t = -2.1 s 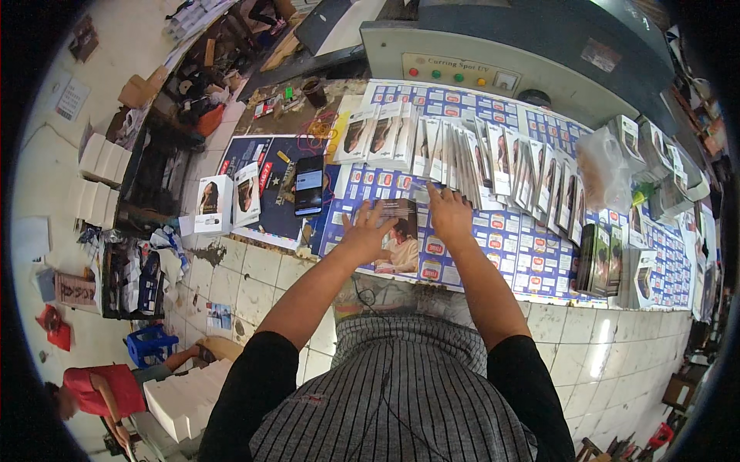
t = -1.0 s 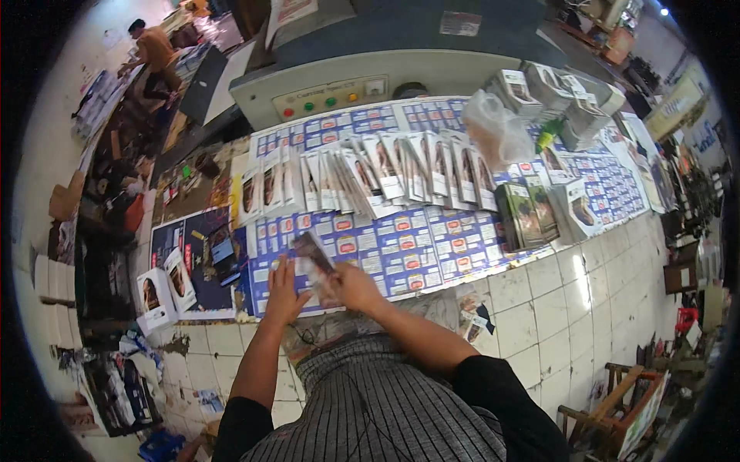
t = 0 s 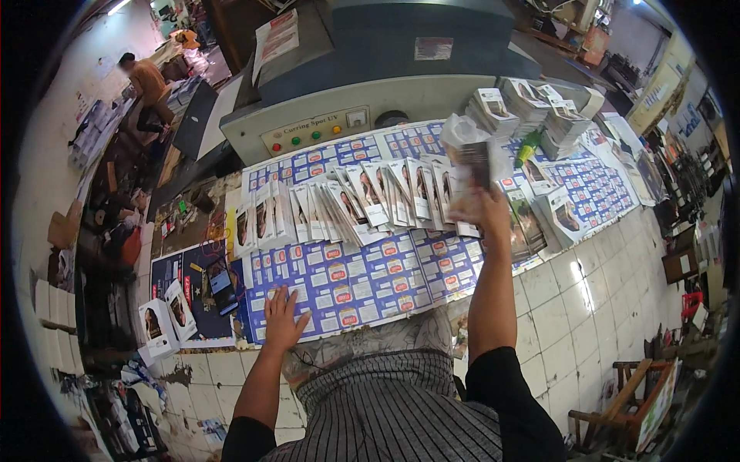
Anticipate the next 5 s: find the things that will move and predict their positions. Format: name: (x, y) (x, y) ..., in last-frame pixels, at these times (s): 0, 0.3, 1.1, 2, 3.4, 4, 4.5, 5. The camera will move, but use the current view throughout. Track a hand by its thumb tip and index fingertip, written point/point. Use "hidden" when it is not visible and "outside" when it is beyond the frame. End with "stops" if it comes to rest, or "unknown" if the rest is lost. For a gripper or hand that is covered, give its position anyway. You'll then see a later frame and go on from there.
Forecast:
folded photo brochure: (472, 181) (470, 190) (466, 210) stops
folded photo brochure: (505, 227) (505, 227) (461, 239) (344, 283) (326, 297) (336, 288) (325, 293) (314, 297)
right hand: (481, 188)/(477, 183) (478, 205)/(483, 190) (465, 270)/(470, 256) (350, 298)/(366, 265) (348, 290)/(349, 278) (359, 266)/(350, 270) (333, 296)/(328, 276) (319, 305)/(312, 283)

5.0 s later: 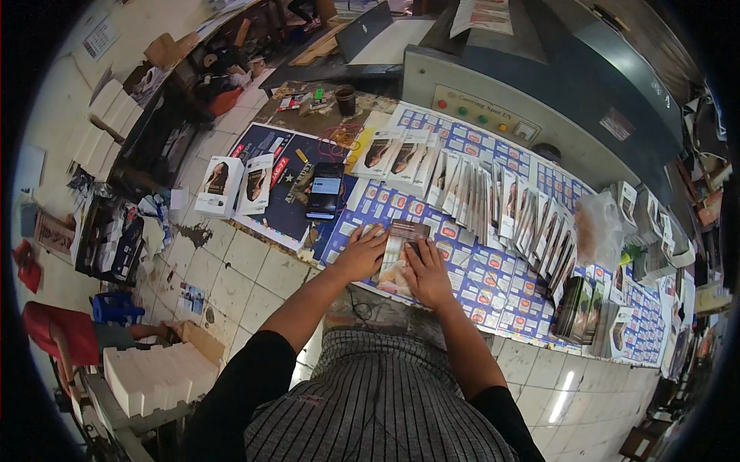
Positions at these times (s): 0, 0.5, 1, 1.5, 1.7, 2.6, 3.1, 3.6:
left hand: (381, 254)/(390, 234) (388, 270)/(395, 234) (385, 278)/(393, 237) stops
right hand: (404, 267)/(410, 243) (406, 266)/(414, 241) (406, 267)/(415, 243) (404, 267)/(413, 243) (409, 266)/(419, 241) (442, 268)/(445, 248) (448, 266)/(453, 245) (456, 299)/(457, 277)

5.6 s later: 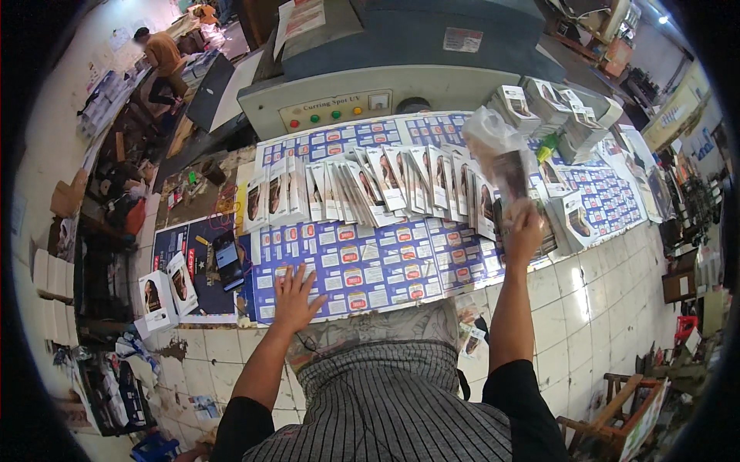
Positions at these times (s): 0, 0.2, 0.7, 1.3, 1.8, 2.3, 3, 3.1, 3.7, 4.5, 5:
folded photo brochure: (510, 185) (479, 203) (487, 207) stops
folded photo brochure: (519, 227) (519, 227) (520, 220) (479, 224) (361, 283) (318, 269) (329, 290) (331, 287) (340, 278) (321, 285) (319, 286)
left hand: (325, 295)/(312, 271) (325, 294)/(312, 270) (323, 294)/(311, 270) (326, 287)/(317, 266) (359, 298)/(362, 296) (321, 283)/(335, 277) (302, 288)/(308, 278) (309, 285)/(305, 274) (337, 289)/(338, 267) (305, 293)/(300, 271) (307, 296)/(298, 267)
right hand: (521, 204)/(524, 200) (483, 223)/(487, 211) (501, 215)/(522, 207) (499, 236)/(501, 225) (381, 258)/(388, 232) (332, 299)/(345, 259) (349, 273)/(348, 270) (352, 272)/(353, 268) (370, 259)/(369, 254) (329, 291)/(325, 265) (324, 293)/(320, 264)

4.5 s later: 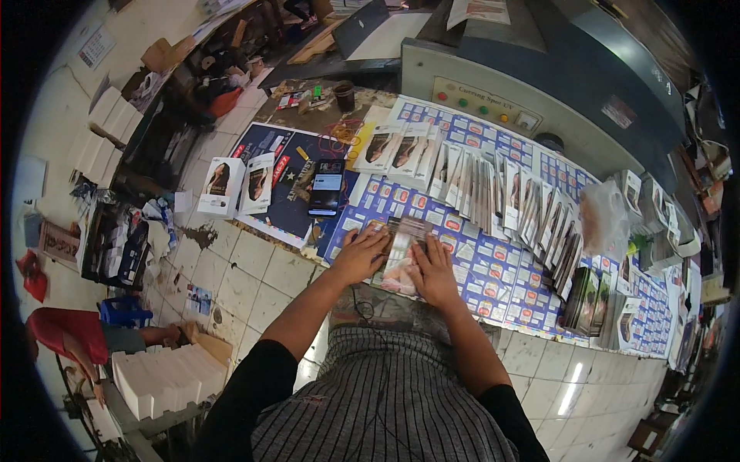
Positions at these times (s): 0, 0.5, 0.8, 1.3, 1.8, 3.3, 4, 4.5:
left hand: (381, 254)/(388, 233) (381, 258)/(388, 228) (381, 275)/(389, 237) (380, 277)/(390, 237) (380, 276)/(390, 236) (376, 277)/(388, 238) (392, 275)/(395, 233) (408, 264)/(408, 226)
right hand: (408, 265)/(416, 240) (400, 264)/(410, 236) (399, 264)/(411, 237) (401, 265)/(412, 237) (401, 265)/(413, 237) (453, 244)/(457, 225) (478, 275)/(483, 256) (431, 276)/(436, 260)

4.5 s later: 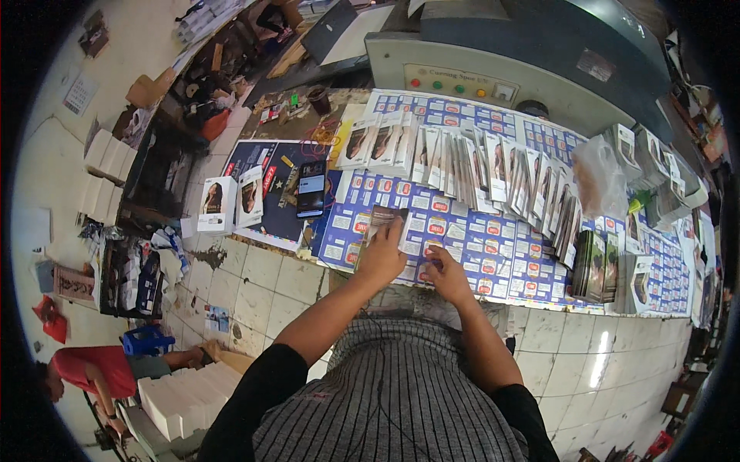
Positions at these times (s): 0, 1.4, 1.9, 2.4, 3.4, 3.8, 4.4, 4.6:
folded photo brochure: (385, 234) (413, 243) (427, 232) (391, 255) (437, 264) (441, 275) (457, 267) (451, 260)
left hand: (401, 252)/(395, 215) (382, 242)/(396, 227) (423, 293)/(419, 237) (372, 234)/(388, 228) (412, 261)/(412, 255) (433, 272)/(433, 263) (396, 264)/(399, 257) (392, 271)/(395, 265)
right hand: (425, 262)/(429, 245) (433, 257)/(419, 240) (434, 251)/(422, 236) (426, 269)/(405, 261) (451, 264)/(455, 236) (448, 269)/(449, 262) (527, 273)/(532, 265) (517, 274)/(528, 270)

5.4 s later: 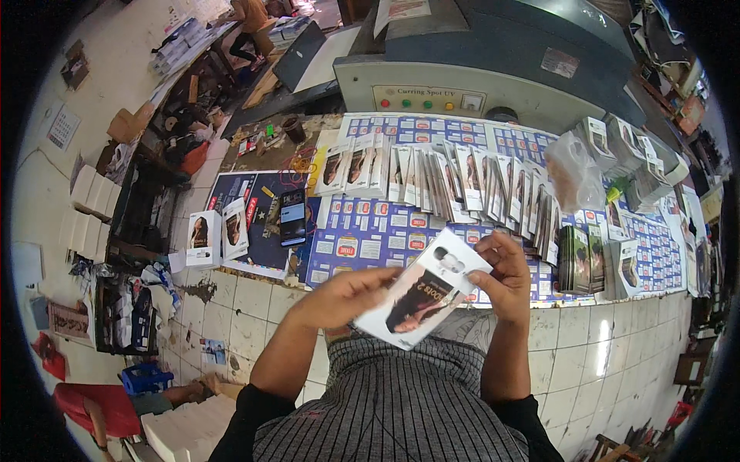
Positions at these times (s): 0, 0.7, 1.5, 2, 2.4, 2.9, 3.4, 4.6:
folded photo brochure: (424, 289) (436, 306) (454, 305) (438, 302) (399, 284) (400, 293) (394, 291) (419, 275)
left hand: (385, 287)/(401, 274) (427, 314)/(437, 286) (462, 331)/(447, 302) (444, 295)/(410, 246) (411, 272)/(370, 230) (387, 260)/(376, 233) (368, 261)/(396, 254) (387, 265)/(385, 253)
right hand: (471, 273)/(492, 230) (458, 254)/(465, 220) (480, 242)/(444, 227) (469, 240)/(449, 244) (430, 275)/(419, 268) (421, 281)/(409, 275) (432, 274)/(422, 268) (471, 254)/(462, 235)

